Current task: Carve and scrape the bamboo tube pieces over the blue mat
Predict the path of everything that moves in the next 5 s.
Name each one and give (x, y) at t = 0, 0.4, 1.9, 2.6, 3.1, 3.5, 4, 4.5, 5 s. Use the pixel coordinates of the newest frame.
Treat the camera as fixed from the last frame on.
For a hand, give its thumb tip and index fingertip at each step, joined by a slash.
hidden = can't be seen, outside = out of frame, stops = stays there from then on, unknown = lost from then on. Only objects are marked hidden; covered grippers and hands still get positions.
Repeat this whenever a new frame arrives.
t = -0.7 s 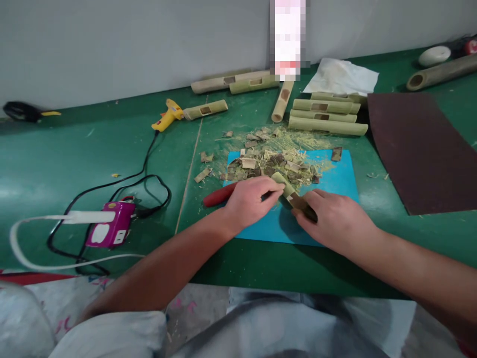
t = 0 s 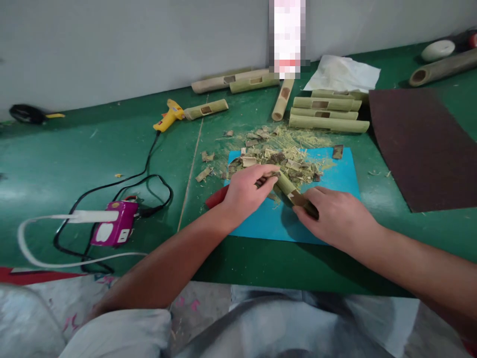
small dark sandpaper piece: (262, 180) (262, 180) (262, 184) (264, 185) (263, 183) (263, 184) (269, 192) (268, 189) (264, 180)
left hand: (275, 177)/(280, 170) (274, 177)/(276, 176) (274, 181)/(274, 183) (276, 183)/(276, 187) (276, 182)/(279, 179) (274, 178)/(272, 185) (279, 180)/(277, 186) stops

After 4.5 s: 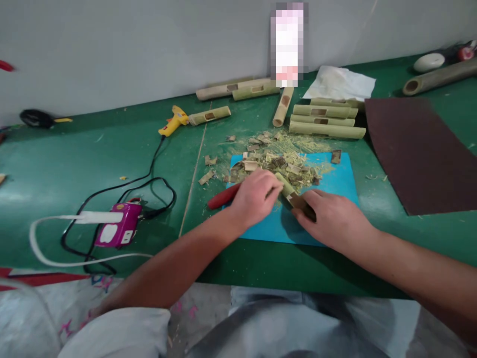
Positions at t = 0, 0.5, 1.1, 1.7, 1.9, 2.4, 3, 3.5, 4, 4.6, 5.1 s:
small dark sandpaper piece: (270, 192) (265, 183) (274, 195) (273, 202) (276, 202) (277, 193) (264, 183) (262, 185) (264, 183) (270, 196) (274, 203)
left hand: (281, 184)/(278, 190) (280, 184)/(278, 190) (285, 191)/(284, 195) (287, 194)/(286, 199) (287, 194)/(286, 200) (283, 187)/(281, 194) (277, 181)/(276, 189) (275, 180)/(277, 183) (277, 182)/(277, 186) (276, 181)/(277, 187) (282, 189)/(282, 195)

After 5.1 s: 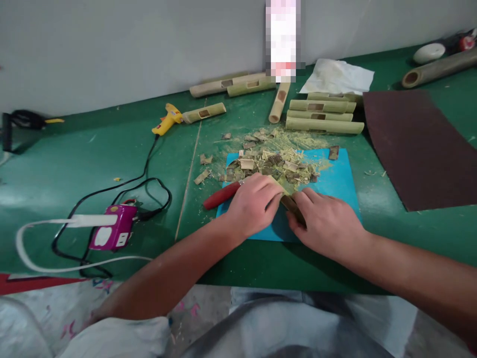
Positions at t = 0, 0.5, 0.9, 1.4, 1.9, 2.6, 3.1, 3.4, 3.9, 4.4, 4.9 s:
small dark sandpaper piece: (271, 202) (267, 205) (269, 203) (272, 202) (261, 186) (256, 183) (255, 183) (252, 181) (251, 181) (252, 178) (254, 184)
left hand: (278, 187)/(278, 193) (281, 196)/(282, 197) (282, 194)/(282, 199) (282, 193)/(280, 202) (271, 181)/(271, 188) (266, 181)/(268, 179) (265, 181)/(269, 177) (264, 180)/(265, 178) (263, 179)/(263, 178) (261, 176)/(261, 174) (265, 180)/(268, 178)

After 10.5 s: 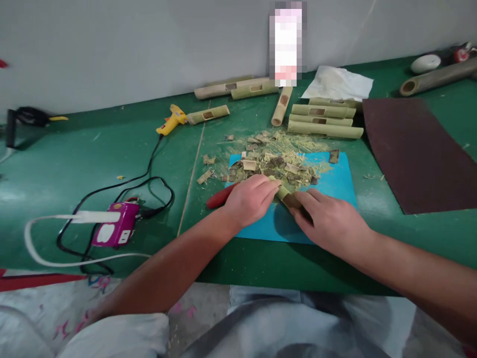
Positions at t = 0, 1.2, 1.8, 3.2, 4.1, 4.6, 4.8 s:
left hand: (275, 189)/(280, 184) (280, 196)/(286, 192) (278, 190)/(280, 185) (283, 197)/(287, 193) (286, 195)/(288, 193) stops

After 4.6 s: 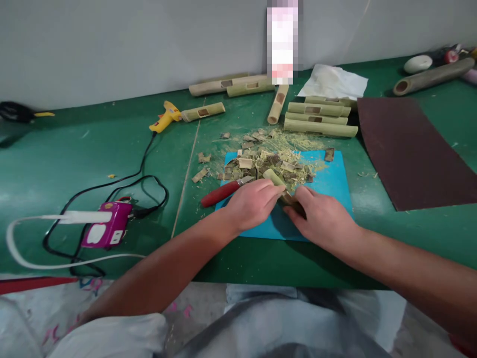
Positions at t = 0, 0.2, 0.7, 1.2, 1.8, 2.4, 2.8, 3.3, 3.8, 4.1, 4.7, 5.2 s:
small dark sandpaper piece: hidden hidden hidden hidden hidden (261, 187) (258, 187) (252, 182) (248, 177) (250, 179) (257, 182) hidden
left hand: (282, 194)/(285, 190) (282, 192)/(283, 192) (280, 194)/(283, 191) (274, 188)/(277, 185) (271, 185)/(273, 182) (269, 182)/(273, 178) (268, 182)/(269, 183) (262, 177)/(265, 175) (257, 173)/(259, 170) (258, 173)/(266, 173) (270, 180)/(272, 177) (278, 187)/(278, 188)
right hand: (288, 208)/(293, 208) (291, 209)/(290, 210) (289, 209)/(295, 208) (289, 208)/(296, 209) (289, 209)/(297, 209) (289, 209)/(296, 208) (289, 209)/(296, 208) (289, 209)/(296, 208) (289, 208)/(296, 207) (293, 202)/(304, 206) stops

